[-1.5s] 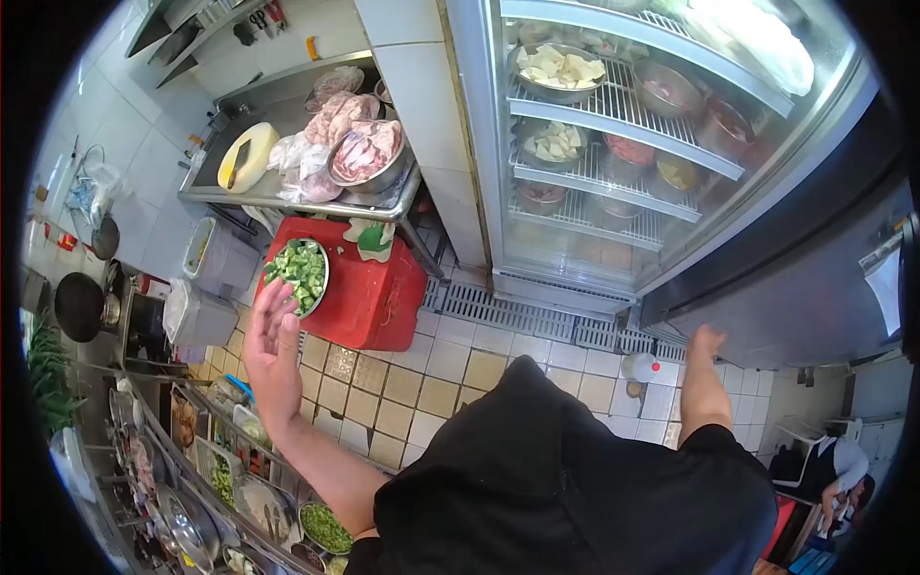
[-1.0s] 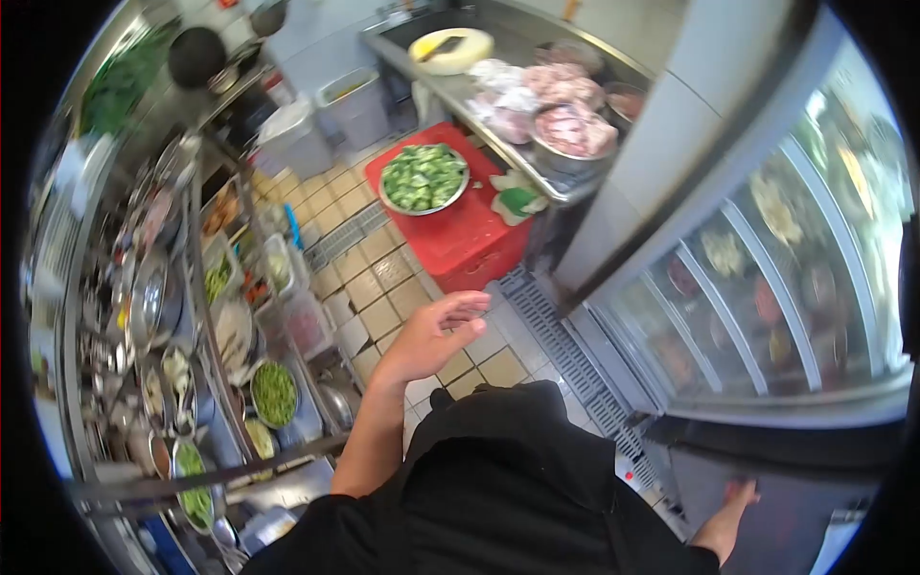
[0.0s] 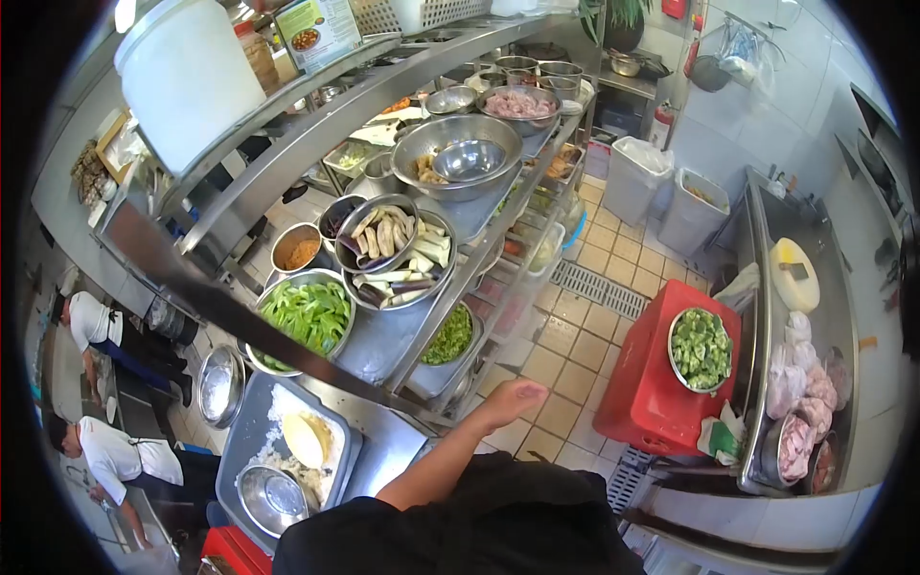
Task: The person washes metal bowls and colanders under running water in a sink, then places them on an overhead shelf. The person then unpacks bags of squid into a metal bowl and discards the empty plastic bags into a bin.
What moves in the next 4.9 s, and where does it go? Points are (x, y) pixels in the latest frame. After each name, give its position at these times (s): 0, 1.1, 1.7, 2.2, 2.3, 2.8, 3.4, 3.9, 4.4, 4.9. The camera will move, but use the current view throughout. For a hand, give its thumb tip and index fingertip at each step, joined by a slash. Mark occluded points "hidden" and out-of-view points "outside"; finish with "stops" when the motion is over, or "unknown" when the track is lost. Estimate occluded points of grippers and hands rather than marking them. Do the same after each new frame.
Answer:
left hand: (545, 397)/(547, 391) (612, 229)/(610, 227) (631, 173)/(631, 175) (616, 151)/(615, 155) (623, 143)/(622, 147) (658, 131)/(657, 134) (711, 137)/(711, 140) (756, 170)/(756, 175) (782, 187)/(781, 191) (814, 240)/(813, 243)
right hand: (646, 534)/(649, 533) (688, 331)/(684, 337) (688, 268)/(688, 273) (704, 258)/(705, 259) (707, 254)/(707, 255) (716, 251)/(717, 254) (688, 265)/(687, 269) (692, 270)/(688, 270) (740, 275)/(735, 274) (684, 229)/(684, 226)

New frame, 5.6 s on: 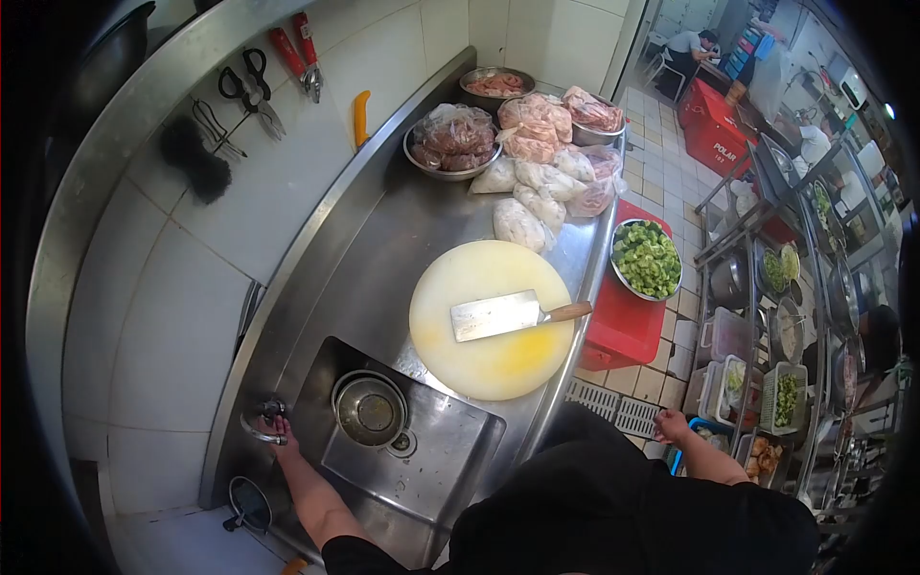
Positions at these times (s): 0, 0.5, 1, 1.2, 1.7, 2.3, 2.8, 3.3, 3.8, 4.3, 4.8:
left hand: (257, 418)/(262, 415) (256, 409)/(268, 411) (256, 406)/(263, 399) (268, 413)/(276, 403) (306, 424)/(310, 422) (413, 533)/(410, 529) (385, 520)/(394, 519) (371, 483)/(379, 483) (284, 404)/(286, 402) (343, 441)/(335, 443) (558, 354)/(537, 348)
right hand: (657, 417)/(659, 419) (652, 399)/(654, 402) (652, 406)/(654, 410) (655, 410)/(655, 415) (533, 382)/(528, 378) (296, 437)/(295, 438) (298, 413)/(317, 427) (510, 317)/(511, 320) (698, 407)/(695, 418) (691, 495)/(688, 498) (726, 466)/(725, 467)

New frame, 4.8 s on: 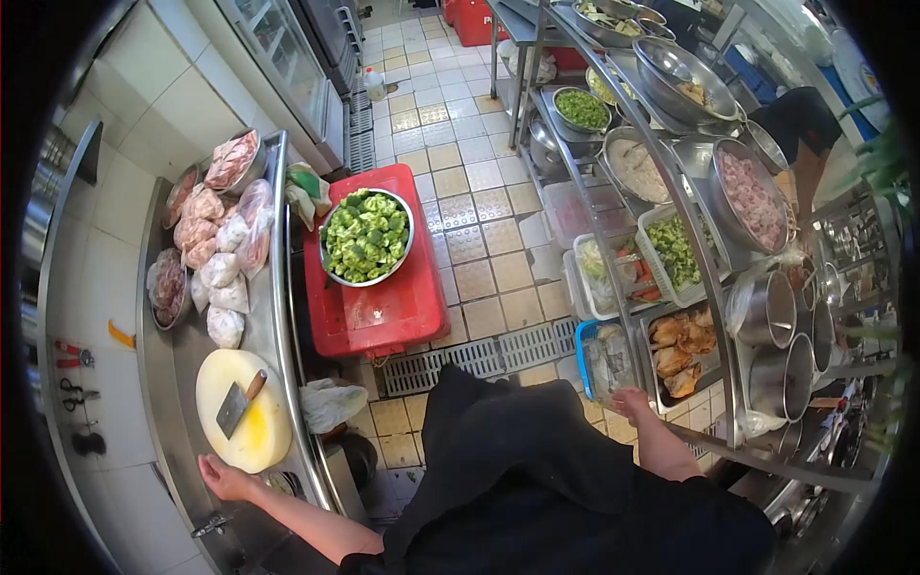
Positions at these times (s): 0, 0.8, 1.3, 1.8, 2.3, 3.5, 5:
glass refrigerator door: (287, 60) (287, 60) (287, 60) (287, 60) (245, 47) (292, 12) outside
left hand: (209, 459)/(203, 458) (300, 82)/(301, 84) (271, 73)/(273, 77) (275, 74)/(274, 79) (254, 37)/(239, 45) (327, 7)/(313, 16) (291, 51)/(278, 56)
right hand: (617, 392)/(618, 392) (598, 286)/(600, 289) (571, 201)/(574, 202) (545, 138)/(549, 138) (538, 136)/(540, 135) (380, 3)/(378, 5) outside

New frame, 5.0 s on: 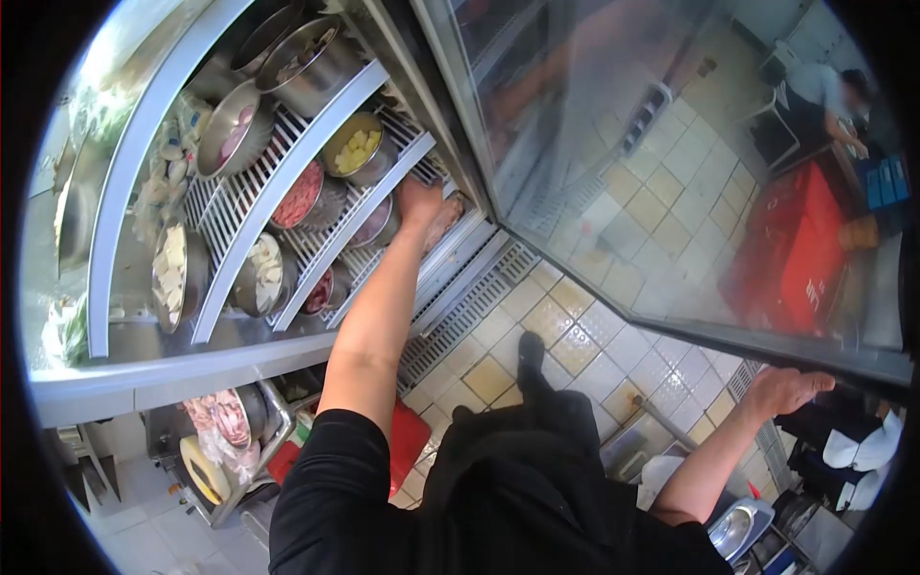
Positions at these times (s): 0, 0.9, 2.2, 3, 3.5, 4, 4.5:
glass refrigerator door: (676, 187) (669, 147) (663, 219) (478, 422) (305, 354) stops
left hand: (441, 177)/(413, 159) (419, 176)/(402, 173) (428, 519)/(431, 520) (423, 563)/(426, 563) outside/(453, 572) outside outside
right hand: (833, 389)/(831, 342) (852, 338)/(846, 302) (717, 318)/(705, 311) (471, 390)/(482, 394) (302, 463)/(305, 460) (302, 515)/(298, 511) (272, 517)/(268, 513)

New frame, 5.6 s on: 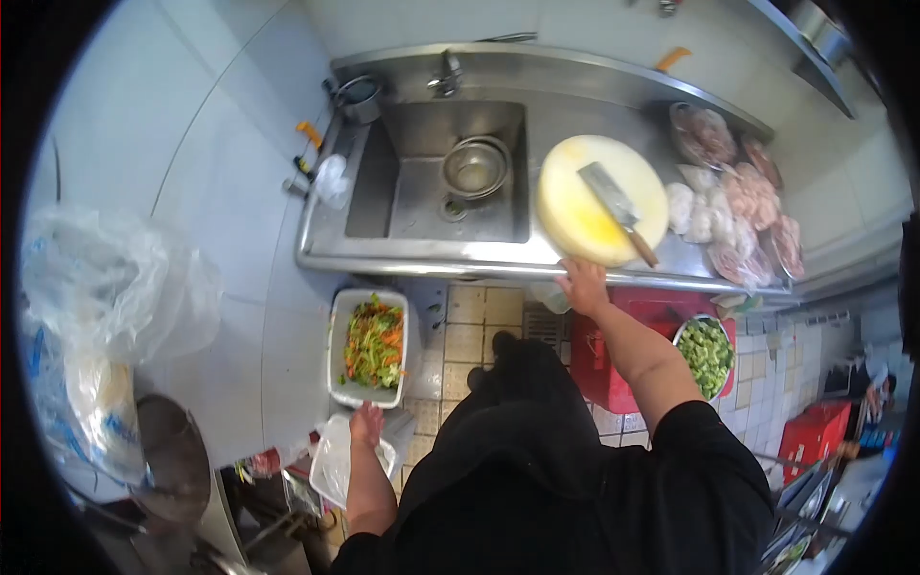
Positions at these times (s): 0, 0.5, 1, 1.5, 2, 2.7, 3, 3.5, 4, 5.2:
metal colander: (473, 170) (473, 170) (473, 170) (473, 170) (473, 170) (474, 166) (470, 150) (465, 142) (462, 131) (474, 116)
left hand: (366, 405)/(371, 404) (390, 432)/(386, 429) (352, 356)/(356, 364) (419, 204)/(418, 198) (476, 138)/(478, 139) (460, 190)/(452, 193) (463, 164)/(457, 167) (459, 174)/(455, 175) (459, 160)/(450, 164) (459, 122)/(447, 135)
right hand: (561, 279)/(566, 264) (559, 280)/(565, 265) (559, 279)/(566, 265) (557, 266)/(559, 251) (516, 133)/(526, 121) (520, 130)/(540, 111) (523, 133)/(539, 110) (522, 135)/(538, 111) (522, 136)/(537, 111) (492, 117)/(497, 96)

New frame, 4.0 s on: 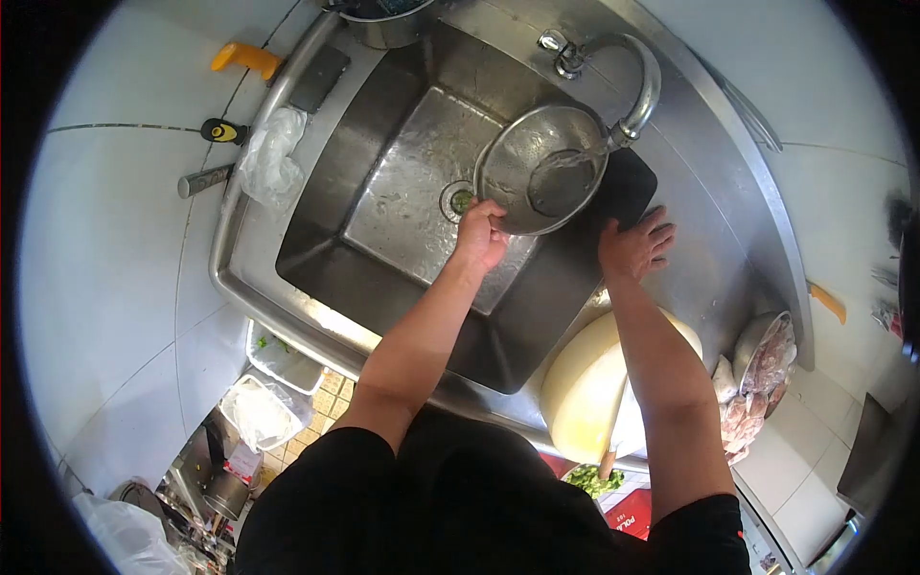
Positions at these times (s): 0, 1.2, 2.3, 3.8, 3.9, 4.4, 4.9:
metal colander: (543, 170) (582, 191) (574, 190) (480, 182) (518, 202) (501, 175) (545, 214)
blue-green scouring cloth: outside outside outside (517, 193) (514, 135) (452, 210) (544, 181)
left hand: (506, 209)/(489, 207) (550, 164)/(516, 157) (528, 159)/(521, 149) (426, 178)/(433, 173) (451, 189)/(454, 182) (441, 179)/(442, 177) (497, 184)/(486, 169)
right hand: (619, 222)/(667, 210) (607, 262)/(648, 215) (637, 245)/(647, 205) (491, 207)/(497, 177) (505, 169)/(521, 143) (476, 230)/(477, 203) (544, 218)/(545, 179)

